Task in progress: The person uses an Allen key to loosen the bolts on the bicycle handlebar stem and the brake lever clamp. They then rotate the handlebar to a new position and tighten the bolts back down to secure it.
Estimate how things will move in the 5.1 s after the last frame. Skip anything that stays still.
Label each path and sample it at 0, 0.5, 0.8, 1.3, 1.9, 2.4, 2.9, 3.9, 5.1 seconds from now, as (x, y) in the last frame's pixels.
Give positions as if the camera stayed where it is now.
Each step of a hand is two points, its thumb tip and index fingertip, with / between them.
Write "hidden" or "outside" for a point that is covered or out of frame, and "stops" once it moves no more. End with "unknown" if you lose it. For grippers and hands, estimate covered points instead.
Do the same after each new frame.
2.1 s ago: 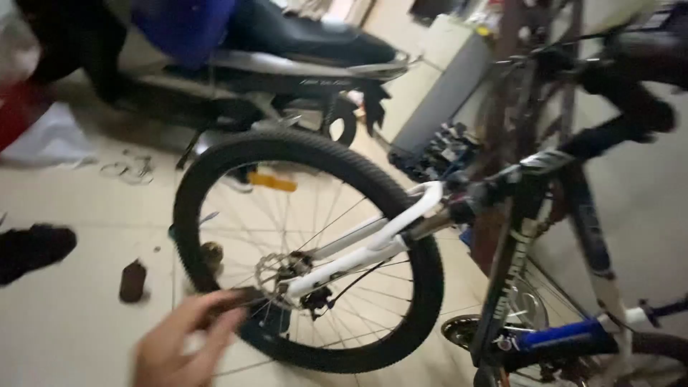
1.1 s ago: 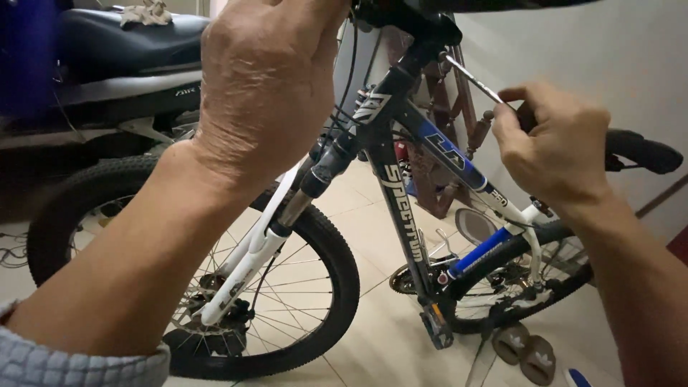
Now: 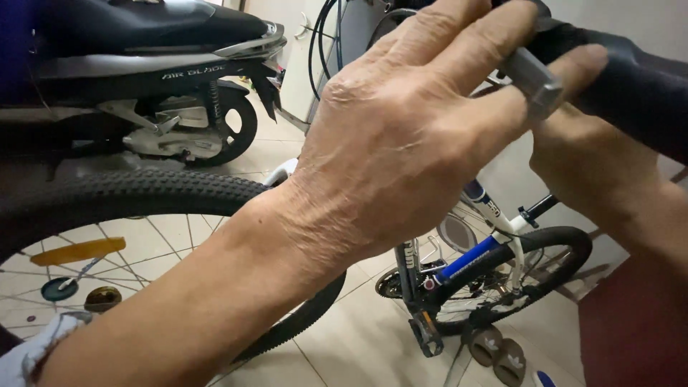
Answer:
silver Allen key: hidden hidden hidden (546, 139) (579, 165) (568, 159) (573, 174) (579, 166) (556, 164)
blue, black and white bicycle: (473, 199) (491, 212) (423, 101) (507, 127) (565, 137) (560, 138) (551, 147) (524, 179) (540, 116)
left hand: (509, 77)/(589, 45) (549, 97)/(633, 62) (604, 141)/(638, 112) outside outside outside outside/(643, 148) (571, 148)/(556, 163) outside
right hand: (552, 103)/(529, 95) (547, 124)/(547, 136) (547, 159)/(544, 152) (579, 177)/(555, 188) (616, 195)/(608, 212) (617, 188)/(611, 204) (621, 190)/(614, 207) (608, 172)/(616, 186) (618, 191)/(611, 207)

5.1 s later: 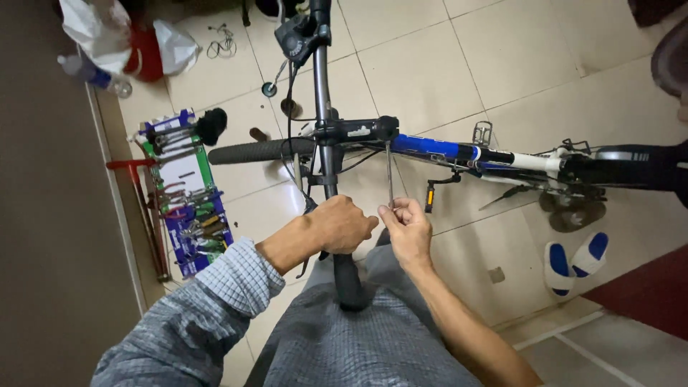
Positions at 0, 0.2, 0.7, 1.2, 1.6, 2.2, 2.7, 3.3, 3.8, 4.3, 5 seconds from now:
silver Allen key: (389, 177) (375, 173) (369, 178) (374, 186) stops
blue, black and white bicycle: (411, 144) (400, 142) stops
left hand: (369, 236)/(360, 229) (360, 233)/(349, 226) (376, 162)/(374, 161) (377, 161)/(376, 164) (382, 161)/(371, 167) (377, 160)/(372, 167) (381, 163)/(373, 171) (381, 159)/(373, 170) (376, 157)/(375, 165) (378, 153)/(375, 169) (378, 153)/(378, 160)
right hand: (384, 206)/(389, 207) (369, 203)/(374, 201) (369, 207)/(372, 206) (375, 218)/(374, 219) (384, 226)/(381, 222) (377, 229)/(390, 223) (387, 225)/(383, 226) (391, 221)/(387, 221) (381, 223)/(372, 225) (391, 221)/(388, 216) (377, 226)/(380, 223)

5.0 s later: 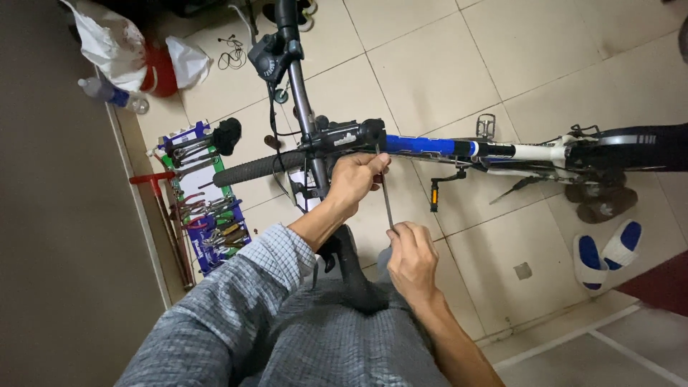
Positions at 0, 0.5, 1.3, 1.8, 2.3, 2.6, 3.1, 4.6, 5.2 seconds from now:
silver Allen key: (385, 193) (388, 189) (387, 192) (388, 194) (387, 190) (385, 191) (383, 187) (372, 186) (414, 185)
left hand: (386, 156)/(387, 162) (386, 157)/(390, 164) (387, 154)/(389, 159) (389, 156)/(389, 161) (390, 161)/(382, 165) (386, 159)/(378, 132) (367, 148)/(371, 111) (366, 150)/(380, 116) (382, 184)/(370, 179)
right hand: (390, 230)/(392, 227) (394, 228)/(390, 228) (400, 227)/(404, 221) (388, 230)/(395, 229) (394, 225)/(385, 227) (398, 223)/(386, 226) (395, 222)/(385, 227) (372, 210)/(362, 230) (390, 207)/(378, 208)

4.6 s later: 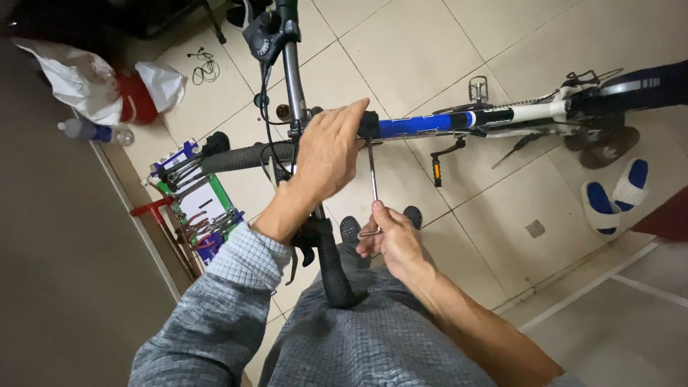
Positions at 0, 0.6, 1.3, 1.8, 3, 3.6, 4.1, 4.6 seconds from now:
silver Allen key: (373, 177) (415, 169) (409, 154) (393, 164) (373, 151) (380, 150) (405, 150) (415, 145)
left hand: (360, 143)/(368, 106) (383, 174)/(369, 171) (375, 149)/(379, 144) stops
right hand: (377, 202)/(370, 224) (395, 196)/(383, 199) (423, 146)/(419, 139) (384, 162)/(384, 154) (358, 178)/(349, 172) (373, 156)/(367, 157) (413, 146)/(409, 140) (429, 138)/(445, 116)

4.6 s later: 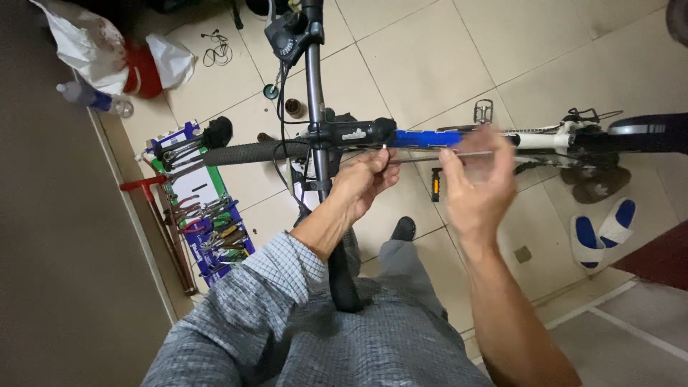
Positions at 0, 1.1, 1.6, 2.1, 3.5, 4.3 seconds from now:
silver Allen key: (430, 157) (406, 163) (407, 161) (414, 160) (420, 167) (384, 161)
right hand: (450, 152)/(468, 134) (413, 161)/(426, 165) (418, 159)/(430, 162) (404, 163)/(438, 166) (445, 172)/(440, 166) (379, 181)/(386, 193)

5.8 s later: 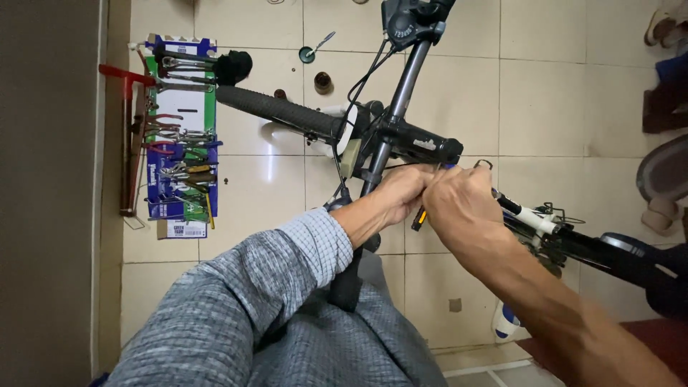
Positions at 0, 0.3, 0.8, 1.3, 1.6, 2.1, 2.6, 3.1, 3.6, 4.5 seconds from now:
silver Allen key: (439, 168) (438, 168) (435, 170) (440, 172) (441, 173) (442, 172) (442, 176) (445, 181) (445, 180) (451, 150)
left hand: (440, 186)/(444, 171) (445, 188)/(447, 167) (454, 184)/(452, 168) (463, 175)/(451, 169) (465, 177)/(451, 170) (467, 178)/(452, 170) (460, 182)/(442, 173) (430, 215)/(429, 183) (372, 214)/(335, 168) (394, 257)/(323, 186)
right hand: (457, 192)/(453, 200) (459, 191)/(454, 199) (459, 188)/(458, 195) (467, 184)/(474, 196) (464, 185)/(477, 194) (474, 185)/(479, 195) (471, 187)/(477, 200) (473, 197)/(472, 193) (475, 197)/(472, 195) (441, 165)/(466, 132)

